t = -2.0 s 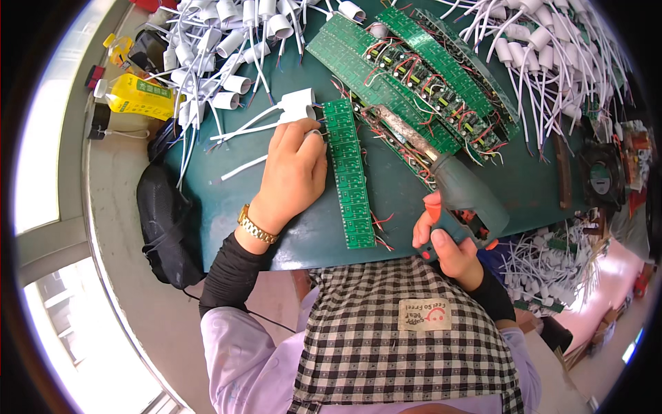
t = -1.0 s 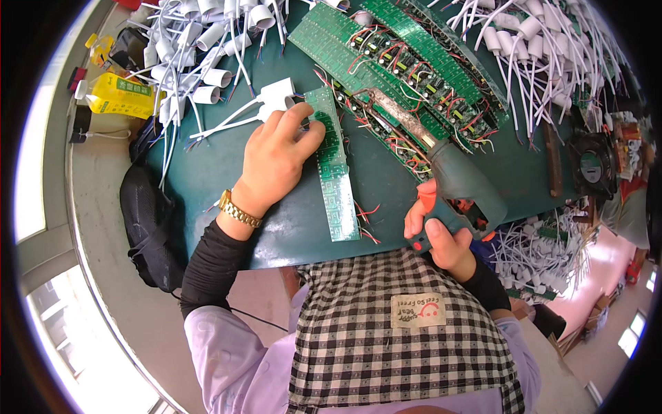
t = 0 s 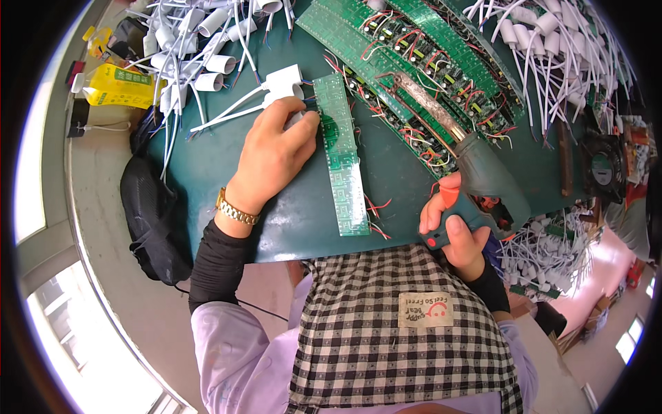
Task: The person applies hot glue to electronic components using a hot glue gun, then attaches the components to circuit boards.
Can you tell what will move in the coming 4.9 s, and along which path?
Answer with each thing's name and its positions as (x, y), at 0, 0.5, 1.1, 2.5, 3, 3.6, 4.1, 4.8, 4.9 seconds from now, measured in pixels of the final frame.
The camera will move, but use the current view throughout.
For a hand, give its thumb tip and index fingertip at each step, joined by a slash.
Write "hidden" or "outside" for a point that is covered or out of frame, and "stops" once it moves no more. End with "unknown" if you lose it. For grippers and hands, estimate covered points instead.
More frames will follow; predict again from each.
gray and orange soldering gun: (484, 174) (470, 171) (427, 172) (435, 171) (420, 176) (474, 169) (482, 179) (495, 173) (498, 172)
green circuit board strip: (342, 153) (342, 153) (342, 153) (342, 153) (342, 153) (342, 153) (342, 153) (373, 149) (373, 147)
white lamp socket with cable: (295, 118) (296, 120) (297, 117) (296, 116) (297, 116) (297, 116) (301, 121) (323, 141) (324, 128)
left hand: (309, 133)/(314, 118) (310, 126)/(314, 117) (308, 123)/(315, 115) (308, 122)/(314, 114) (308, 122)/(313, 113) (312, 123)/(314, 117) (314, 147)/(312, 132) (291, 168)/(296, 146) (294, 140)/(304, 121)
right hand: (451, 218)/(445, 176) (435, 226)/(427, 179) (402, 232)/(395, 213) (407, 228)/(406, 213) (400, 234)/(396, 224) (438, 217)/(432, 175) (443, 226)/(441, 186) (471, 227)/(449, 173) (473, 224)/(454, 172)

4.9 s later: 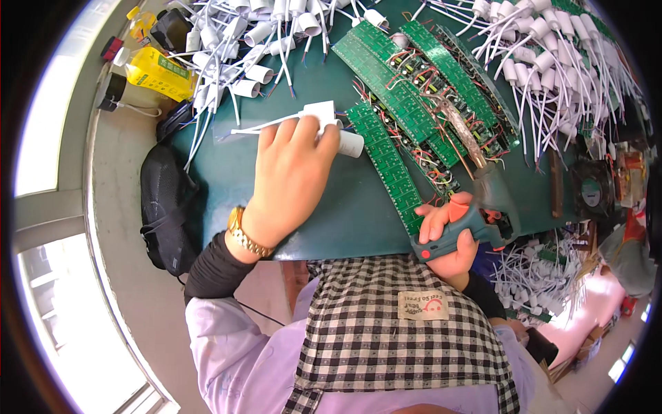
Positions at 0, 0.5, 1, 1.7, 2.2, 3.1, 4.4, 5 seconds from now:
gray and orange soldering gun: (492, 190) (499, 197) (499, 195) (499, 203) (497, 207) (503, 196) hidden (453, 228)
white lamp socket with cable: (350, 144) (351, 120) stops
white lamp socket with cable: hidden hidden (236, 15) (331, 160) (336, 167) (334, 156) stops
white lamp socket with cable: hidden hidden (251, 9) (344, 194) stops
left hand: (322, 151)/(333, 135) (279, 54)/(277, 47) (218, 97)/(221, 76) (339, 167)/(343, 148) (348, 170)/(352, 163) (344, 154)/(345, 151) stops

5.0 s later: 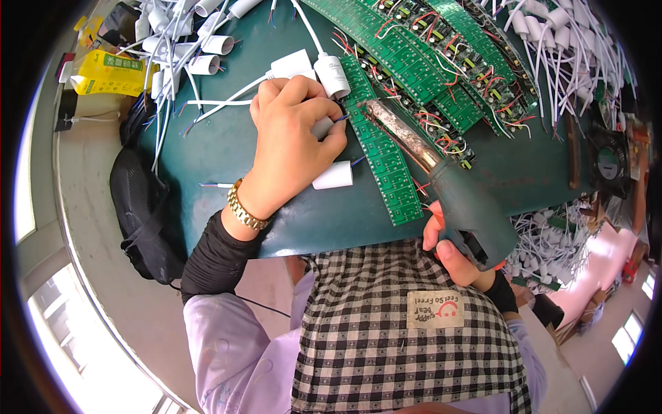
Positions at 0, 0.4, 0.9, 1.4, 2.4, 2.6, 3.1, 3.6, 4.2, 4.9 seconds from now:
gray and orange soldering gun: (465, 202) (456, 205) (495, 191) (484, 192) (465, 194) (491, 192) (507, 180) (517, 180) (493, 200) (492, 198)
white lamp socket with cable: (333, 175) (333, 175) (333, 175) (333, 175) (333, 175) (333, 175) (333, 175) (331, 172) (326, 153) (331, 153)
left hand: (334, 125)/(335, 118) (334, 125)/(334, 118) (336, 122)/(336, 115) (337, 121)/(335, 114) (334, 117)/(333, 112) (335, 117)/(332, 113) (331, 121)/(327, 109) (340, 164)/(344, 155) (336, 145)/(340, 130) (337, 150)/(337, 142)
right hand: (438, 245)/(432, 208) (427, 249)/(426, 223) (460, 243)/(450, 191) unknown

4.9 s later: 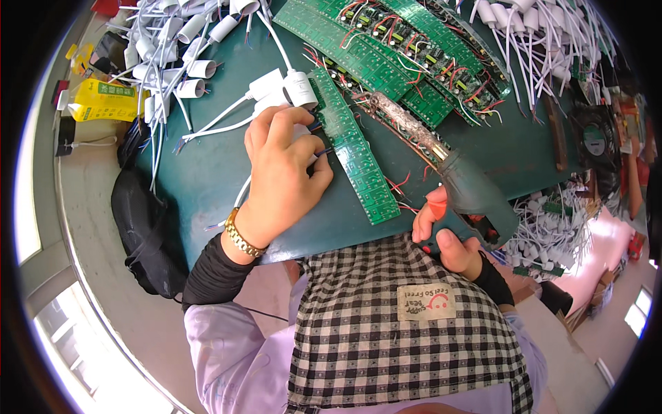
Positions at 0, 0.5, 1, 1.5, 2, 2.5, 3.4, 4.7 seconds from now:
gray and orange soldering gun: (471, 187) (451, 215) (436, 214) (460, 211) (469, 200) (467, 200) (465, 209) (455, 217)
left hand: (317, 158)/(316, 150) (314, 148)/(312, 143) (316, 146)/(312, 143) (320, 145)/(316, 140) (316, 146)/(313, 139) (312, 149)/(313, 140) (307, 147)/(305, 144) (314, 150)/(310, 148)
right hand: (441, 236)/(429, 190) (422, 255)/(413, 212) (416, 249)/(414, 244) (426, 254)/(419, 207) (436, 243)/(431, 200) (433, 247)/(427, 202) (429, 250)/(420, 203) (423, 253)/(416, 222)

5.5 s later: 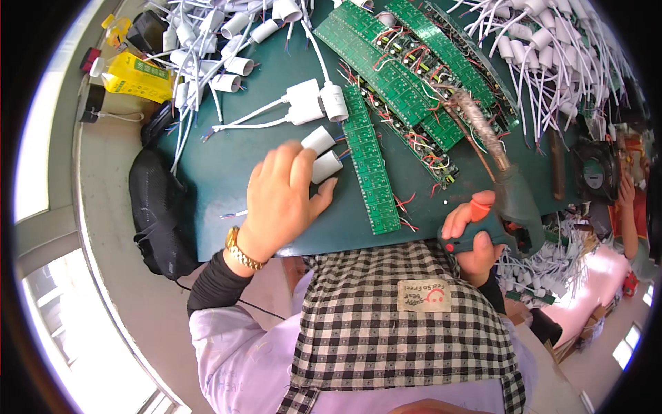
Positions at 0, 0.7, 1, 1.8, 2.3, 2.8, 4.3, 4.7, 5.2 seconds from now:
gray and orange soldering gun: (517, 199) (531, 193) (532, 195) (526, 208) (488, 238) (479, 237) (454, 239) (472, 232) (475, 240)
white lamp socket with cable: (318, 141) (336, 132) (326, 136) (341, 135) stops
white lamp socket with cable: (325, 167) (317, 136) (316, 137) (317, 139) hidden hidden hidden hidden hidden
white lamp socket with cable: hidden hidden hidden (324, 169) (328, 173) (332, 168) (339, 169) (342, 168) (338, 172)
left hand: (321, 183)/(313, 157) (242, 84)/(244, 66) (231, 80)/(235, 68) (337, 174)/(347, 165) (338, 172)/(344, 165) (340, 171)/(346, 162) (341, 169)/(343, 164) stops
right hand: (482, 237)/(474, 189) (502, 223)/(497, 178) (502, 221)/(495, 178) (491, 241)/(485, 196) (454, 269)/(451, 227) (444, 266)/(442, 225) (428, 274)/(427, 249) (443, 266)/(440, 223) (445, 273)/(444, 230)

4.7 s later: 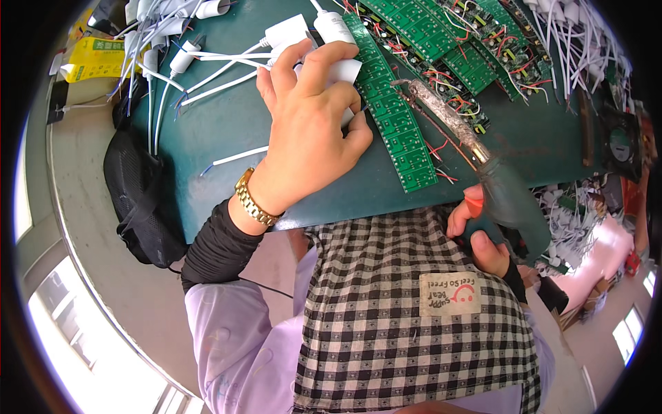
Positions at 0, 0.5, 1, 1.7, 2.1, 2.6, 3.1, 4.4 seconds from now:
gray and orange soldering gun: (509, 198) (513, 207) (491, 206) (532, 181) (548, 158) (545, 143) (548, 155) (483, 209)
white lamp socket with cable: (345, 117) (340, 122) (345, 119) (351, 118) (335, 95) (329, 97) stops
white lamp socket with cable: (183, 58) (183, 58) (183, 58) (183, 58) (183, 58) (186, 53) (272, 127) (349, 126)
left hand: (352, 116)/(347, 115) (348, 121)/(348, 116) (349, 119)/(350, 114) (359, 115)/(354, 114) (352, 107)/(352, 102) (194, 51)/(184, 38) (280, 125)/(298, 77) (361, 117)/(362, 113)
right hand: (476, 239)/(469, 184) (478, 246)/(474, 193) (458, 251)/(455, 215) (500, 227)/(487, 170) (523, 209)/(501, 152) (518, 194)/(501, 139) (519, 198)/(502, 143) (461, 238)/(455, 217)

